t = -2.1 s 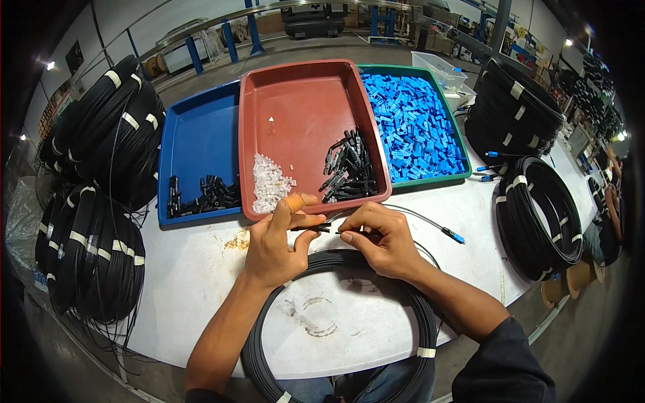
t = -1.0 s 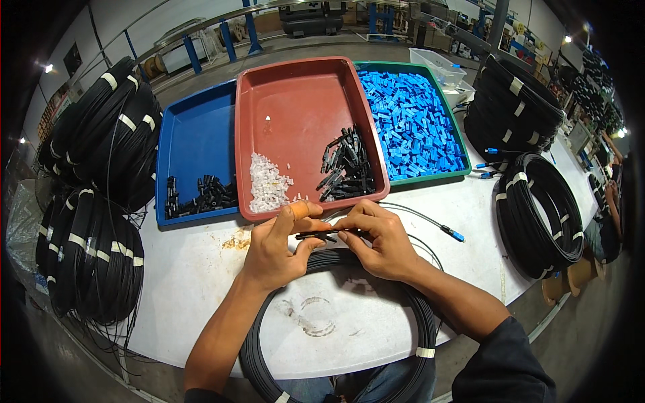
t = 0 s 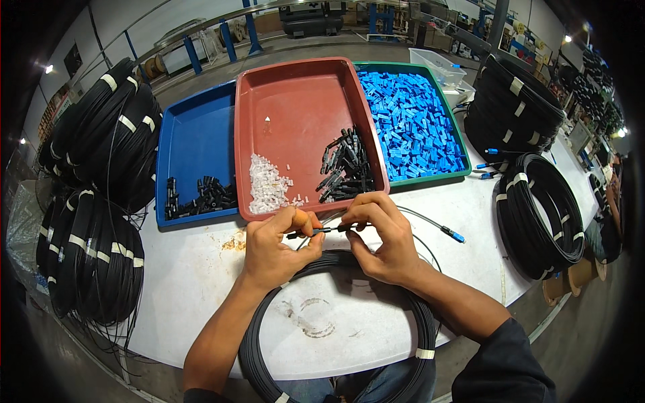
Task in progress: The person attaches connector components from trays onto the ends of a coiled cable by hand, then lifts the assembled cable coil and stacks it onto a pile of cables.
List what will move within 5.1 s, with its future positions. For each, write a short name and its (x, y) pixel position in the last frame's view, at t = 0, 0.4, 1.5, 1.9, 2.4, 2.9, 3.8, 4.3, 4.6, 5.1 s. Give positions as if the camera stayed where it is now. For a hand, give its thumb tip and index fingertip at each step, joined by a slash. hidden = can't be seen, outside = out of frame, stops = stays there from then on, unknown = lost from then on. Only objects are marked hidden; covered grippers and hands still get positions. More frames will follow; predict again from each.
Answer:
black connector body: (304, 234) (308, 234) (324, 235) (326, 237) (316, 235) (330, 239) (331, 237) stops
left hand: (319, 237)/(307, 232) (320, 240)/(310, 237) (323, 241)/(322, 231) (324, 242)/(325, 234) (325, 238)/(323, 221) (329, 247)/(333, 235) stops

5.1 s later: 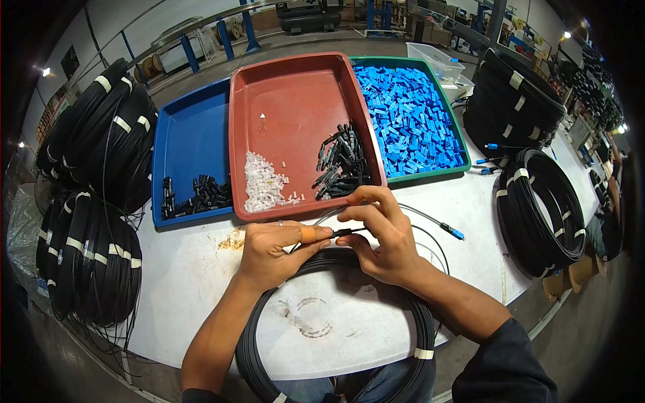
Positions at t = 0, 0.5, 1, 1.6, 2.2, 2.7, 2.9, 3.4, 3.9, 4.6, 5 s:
black connector body: (331, 235) (333, 237) (332, 235) (332, 238) (333, 239) (333, 237) (334, 238) (335, 237) (317, 237) (318, 233) (322, 233)
left hand: (323, 243)/(329, 229) (325, 245)/(329, 234) (324, 243)/(327, 231) (325, 247)/(328, 236) (325, 249)/(329, 238) (323, 248)/(327, 237) (322, 247)/(326, 236) (323, 249)/(329, 242) (320, 241)/(320, 222) (314, 238)/(308, 214) (312, 238)/(310, 217)
right hand: (340, 236)/(344, 224) (343, 235)/(345, 227) (345, 236)/(347, 224) (347, 238)/(347, 227) (344, 241)/(346, 231) (342, 239)/(345, 228) (343, 240)/(345, 228) (340, 243)/(342, 233) (355, 246)/(334, 230) (355, 239)/(330, 228) (349, 239)/(332, 230)

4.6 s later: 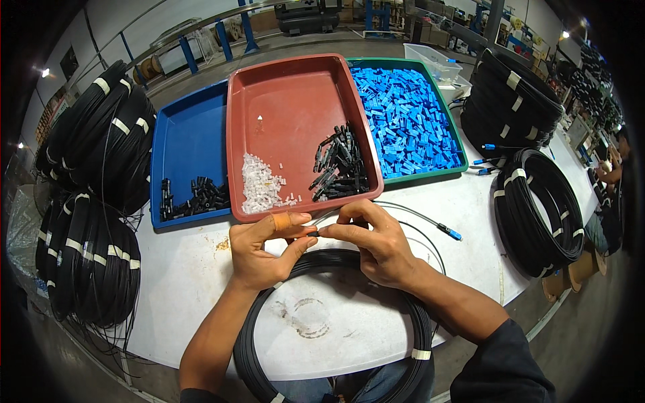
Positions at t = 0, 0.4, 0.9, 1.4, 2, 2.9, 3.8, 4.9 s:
black connector body: (314, 234) (319, 234) (317, 240) (318, 252) (324, 254) (321, 252) (332, 224) (329, 231)
small white plastic cap: hidden hidden hidden hidden hidden (266, 169) (307, 219) (319, 232)
left hand: (311, 239)/(305, 216) (309, 239)/(307, 218) (251, 178)/(250, 168) (262, 186)/(265, 178) (255, 188)/(260, 185) (262, 171)/(264, 164) (302, 223)/(302, 213) (310, 241)/(312, 230)
right hand: (352, 240)/(326, 229) (346, 240)/(328, 231) (343, 244)/(326, 236) (346, 253)/(331, 247) (347, 254)/(335, 249) (346, 252)/(334, 247) (349, 231)/(344, 222) (348, 234)/(341, 229)

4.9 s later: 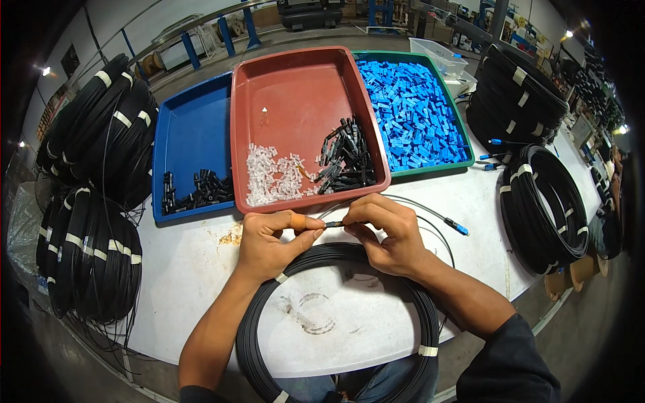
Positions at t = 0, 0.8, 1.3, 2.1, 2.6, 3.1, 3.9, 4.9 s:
coiled black cable: (338, 324) (337, 326) (339, 326) (338, 329) (341, 328) (343, 326) (360, 301) (342, 329)
black connector body: (336, 224) (337, 221) (329, 241) (332, 245) (319, 226) (311, 239) (311, 246) (320, 242)
small white plastic cap: (326, 225) (320, 226) (315, 247) hidden hidden hidden hidden hidden
left hand: (316, 235)/(318, 223) (321, 240)/(318, 222) (327, 263)/(322, 235) (327, 271)/(316, 250) (267, 212)/(292, 209) (400, 175)/(410, 162) (417, 150)/(430, 148) (335, 157)/(340, 140)
right hand: (355, 228)/(348, 222) (348, 225)/(352, 215) (345, 238)/(345, 228) (345, 247)/(347, 239) (328, 231)/(326, 228) (323, 242)/(316, 236) (328, 253)/(323, 244) (334, 247)/(330, 238)

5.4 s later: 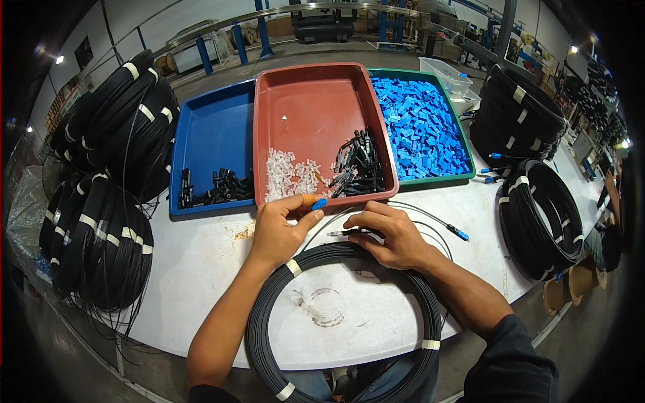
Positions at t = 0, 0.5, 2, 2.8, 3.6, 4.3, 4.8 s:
blue connector housing: (319, 205) (323, 227) (308, 216) (316, 227) (333, 235) (327, 235) (326, 237)
left hand: (319, 214)/(318, 201) (324, 237)/(323, 222) (315, 217)/(305, 204) (328, 237)/(312, 222) (333, 249)/(327, 235) (329, 247)/(325, 216) (329, 244)/(323, 217)
right hand: (351, 240)/(347, 227) (357, 239)/(344, 228) (355, 241)/(345, 228) (355, 235)/(352, 223) (353, 240)/(350, 228) (359, 231)/(359, 222) (361, 233)/(361, 225)

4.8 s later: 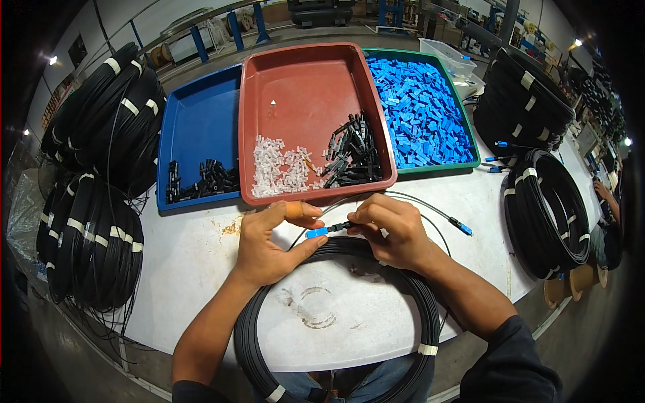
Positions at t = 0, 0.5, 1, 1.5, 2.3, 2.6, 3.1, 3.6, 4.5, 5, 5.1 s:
black connector body: (335, 228) (336, 234) (336, 239) (336, 237) (335, 238) (337, 238) stops
left hand: (321, 240)/(313, 211) (323, 244)/(319, 220) (327, 248)/(326, 221) (327, 247)/(323, 225) (326, 247)/(320, 236) (331, 246)/(331, 236) (328, 250)/(328, 243) (331, 251)/(327, 251) (332, 253)/(330, 251) (331, 249)/(329, 243) (331, 247)/(329, 241)
right hand: (356, 228)/(355, 220) (353, 234)/(354, 224) (350, 239)/(359, 233) (353, 234)/(358, 230) (350, 238)/(359, 233) (350, 238)/(354, 232) (355, 249)/(347, 238) (357, 248)/(348, 239) stops

